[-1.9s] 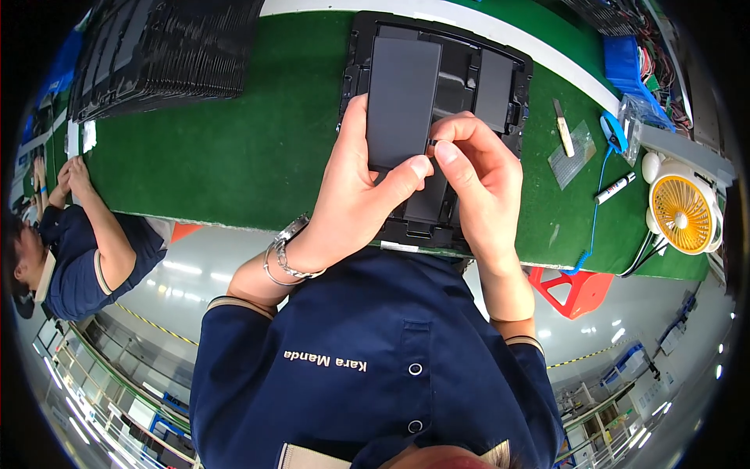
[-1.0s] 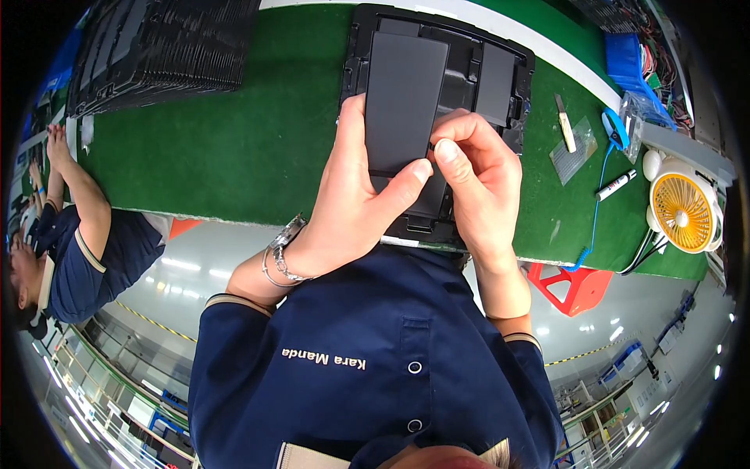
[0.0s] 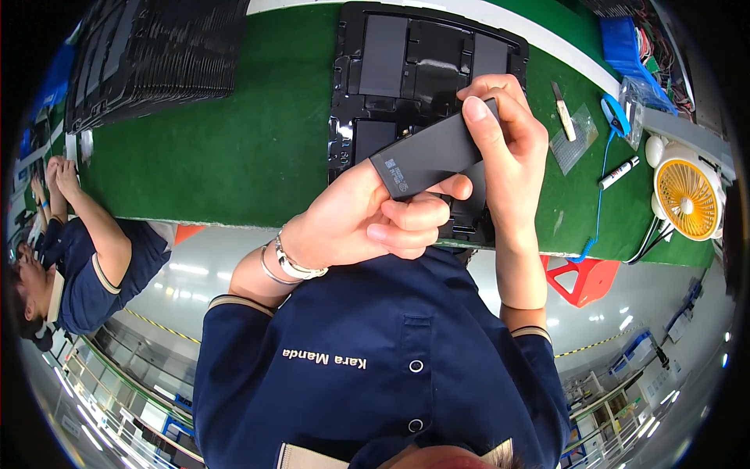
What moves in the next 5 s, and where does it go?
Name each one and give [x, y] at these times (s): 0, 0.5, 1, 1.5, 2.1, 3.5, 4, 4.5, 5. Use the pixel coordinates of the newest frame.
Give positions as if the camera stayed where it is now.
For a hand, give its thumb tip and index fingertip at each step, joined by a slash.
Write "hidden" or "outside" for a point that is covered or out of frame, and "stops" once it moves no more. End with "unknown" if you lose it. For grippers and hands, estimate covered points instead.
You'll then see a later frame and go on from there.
flat black rectangular battery: [436, 152] [460, 57] [444, 56] [444, 56] [444, 56] [444, 56] [444, 56] [454, 59] outside
flat black rectangular battery: [490, 66] [490, 66] [490, 77] [403, 99] [406, 108] [440, 152] [492, 65] [487, 67] outside
black plastic six-slot tray: [424, 117] [424, 117] [424, 117] [424, 117] [424, 117] [424, 117] [424, 117] [443, 116] [360, 46]
left hand: [428, 153]/[456, 193] [389, 125]/[389, 92] [394, 134]/[392, 101] [398, 111]/[413, 88] [433, 162]/[410, 99] [441, 154]/[462, 193] [354, 145]/[342, 99] [347, 149]/[331, 103] [188, 147]/[157, 77]
right hand: [462, 106]/[464, 117] [482, 28]/[472, 7] [492, 106]/[490, 52] [453, 150]/[460, 141] [439, 146]/[444, 152] [468, 101]/[472, 98] [519, 42]/[512, 26] [499, 74]/[522, 48] [548, 73]/[553, 51]

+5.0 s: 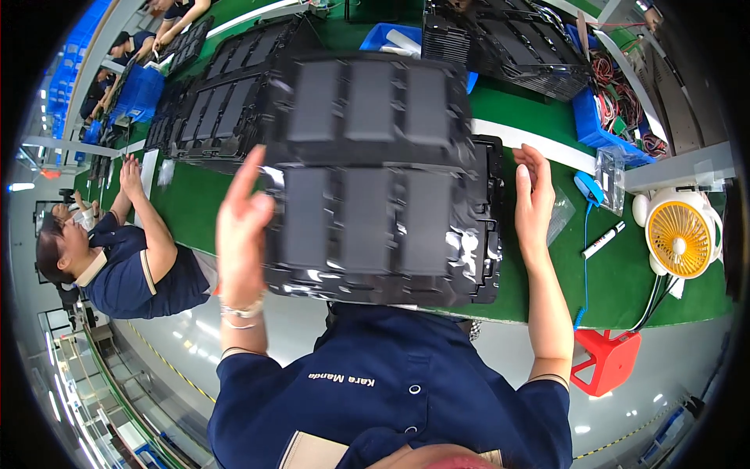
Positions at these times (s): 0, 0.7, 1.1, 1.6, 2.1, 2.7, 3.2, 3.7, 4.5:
flat black rectangular battery: [373, 103] [227, 58] [239, 52] [239, 52] [239, 52] [239, 52] hidden hidden hidden
flat black rectangular battery: [427, 106] [247, 52] [261, 47] [261, 47] [261, 47] [261, 47] hidden hidden hidden
black plastic six-slot tray: [370, 162] [216, 84] [228, 80] stops
left hand: [274, 199]/[256, 151] [184, 104]/[183, 95] [194, 97]/[189, 91] [174, 105]/[175, 94] [238, 157]/[229, 121] [235, 157]/[227, 122] [238, 159]/[228, 122] [240, 158]/[227, 125] [247, 161]/[227, 125]
right hand: [520, 167]/[525, 148] [512, 171]/[511, 157] [509, 173]/[507, 159] [499, 182]/[499, 165] [484, 194]/[486, 176] [481, 198]/[482, 179] [478, 200]/[479, 183] unknown

